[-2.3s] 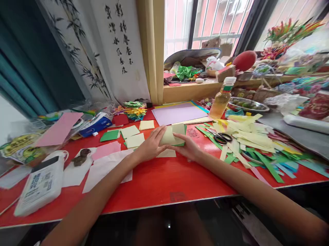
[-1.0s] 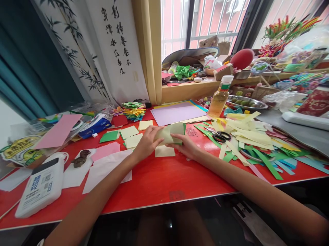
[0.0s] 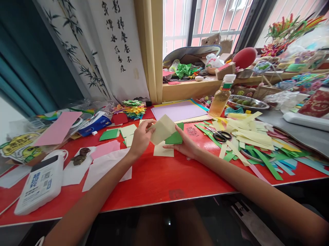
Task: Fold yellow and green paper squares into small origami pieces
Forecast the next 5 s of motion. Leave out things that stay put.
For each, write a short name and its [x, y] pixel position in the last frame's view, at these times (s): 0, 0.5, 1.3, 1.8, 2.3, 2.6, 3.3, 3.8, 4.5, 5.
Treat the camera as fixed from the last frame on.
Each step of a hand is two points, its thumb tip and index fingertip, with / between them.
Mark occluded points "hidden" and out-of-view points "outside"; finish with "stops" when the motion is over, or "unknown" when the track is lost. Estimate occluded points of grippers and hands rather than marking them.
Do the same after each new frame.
stack of green paper squares: [175, 136] [187, 125] [171, 140] [170, 137] [168, 132] [168, 134] [168, 135] [165, 146] [166, 156] [165, 149]
pale yellow paper square: [162, 129] [165, 147] [162, 157] [162, 157] [162, 157] [162, 157] [162, 157] [162, 157] [154, 164] [155, 156]
left hand: [154, 128]/[157, 122] [162, 140]/[160, 143] [174, 152]/[173, 127] [172, 149]/[170, 125] [171, 144]/[169, 123] [172, 147]/[170, 125] [169, 145]/[169, 129] [162, 135]/[166, 127] [164, 159]/[158, 149] [163, 141]/[161, 139]
right hand: [175, 126]/[166, 126] [193, 117]/[181, 118] [173, 128]/[160, 135] [177, 126]/[160, 132] [175, 126]/[161, 130] [173, 128]/[161, 132] [168, 136]/[163, 132] [168, 134]/[163, 131] [171, 139]/[169, 139] [169, 146]/[165, 143]

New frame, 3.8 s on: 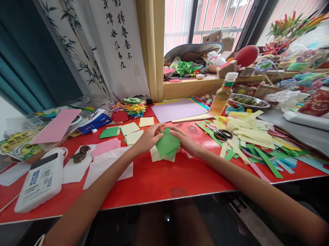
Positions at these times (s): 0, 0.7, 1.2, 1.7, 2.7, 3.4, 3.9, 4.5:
stack of green paper squares: [167, 143] [167, 154] [166, 147] [169, 136] [171, 135] [168, 139] [170, 134] [165, 136]
pale yellow paper square: [156, 153] [155, 162] [157, 154] [179, 129] [169, 148] [159, 148] hidden hidden
left hand: [164, 133]/[168, 124] [166, 157]/[159, 147] [165, 139]/[163, 136] [170, 145]/[170, 136] [169, 147]/[173, 130] [163, 137]/[166, 136] [165, 131]/[164, 124] [164, 134]/[166, 129]
right hand: [170, 131]/[165, 129] [173, 137]/[171, 137] [171, 143]/[167, 140] [175, 136]/[173, 130] [174, 133]/[172, 130] [172, 135]/[171, 133] [172, 136]/[175, 124] [170, 137]/[168, 133]

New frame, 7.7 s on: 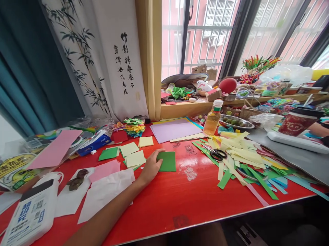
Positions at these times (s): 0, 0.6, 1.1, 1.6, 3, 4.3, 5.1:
stack of green paper squares: [167, 161] [166, 160] [166, 159] [161, 155] [168, 150] [165, 153] [162, 154]
left hand: [162, 159]/[166, 152] [162, 159]/[164, 150] [161, 157]/[162, 149] [154, 150]/[152, 141] [156, 151]/[156, 154] [160, 155]/[163, 146] [159, 154]/[159, 144]

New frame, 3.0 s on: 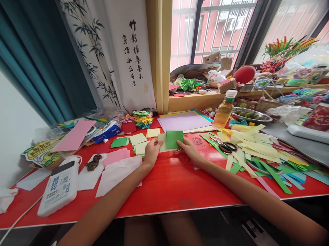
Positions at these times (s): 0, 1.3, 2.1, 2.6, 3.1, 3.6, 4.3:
stack of green paper squares: [174, 139] [172, 142] [169, 143] [170, 145] stops
left hand: [163, 140]/[163, 143] [166, 144]/[170, 135] [166, 144]/[166, 134] [172, 153]/[171, 136] [171, 154]/[168, 138] stops
right hand: [176, 141]/[173, 140] [174, 145]/[175, 137] [174, 146]/[173, 141] [174, 146]/[173, 143] [174, 146]/[171, 140] [176, 149]/[172, 138] [174, 146]/[171, 139]

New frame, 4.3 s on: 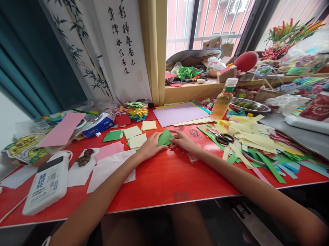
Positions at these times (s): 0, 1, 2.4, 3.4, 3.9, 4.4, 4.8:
left hand: [168, 146]/[164, 133] [165, 144]/[163, 131] [171, 138]/[173, 133] [166, 133]/[166, 133] [166, 134]/[166, 134] [166, 134]/[166, 135] [167, 134]/[164, 138]
right hand: [170, 139]/[167, 131] [169, 140]/[167, 131] [171, 134]/[166, 133] [170, 136]/[166, 140] [169, 137]/[165, 140] [169, 137]/[167, 143] [169, 138]/[168, 145]

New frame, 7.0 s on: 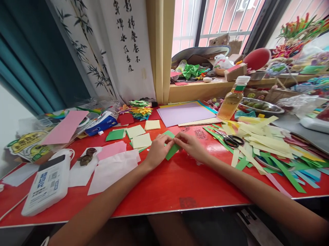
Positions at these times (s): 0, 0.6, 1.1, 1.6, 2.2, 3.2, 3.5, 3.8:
stack of green paper squares: [169, 136] [169, 136] [169, 136] [169, 136] [169, 136] [174, 145] [172, 144] [168, 145]
single green paper square: [172, 151] [186, 127] [178, 137] [177, 138] [179, 134] [192, 133] stops
left hand: [175, 140]/[175, 145] [166, 139]/[166, 142] [158, 125]/[157, 126] [166, 124]/[163, 127] [169, 139]/[168, 141] [176, 145]/[174, 135] stops
right hand: [175, 139]/[177, 144] [193, 122]/[192, 128] [183, 131]/[183, 131] [184, 129]/[183, 129] [186, 130]/[183, 126] [175, 136]/[174, 136] [174, 133]/[172, 134] [175, 134]/[170, 131]

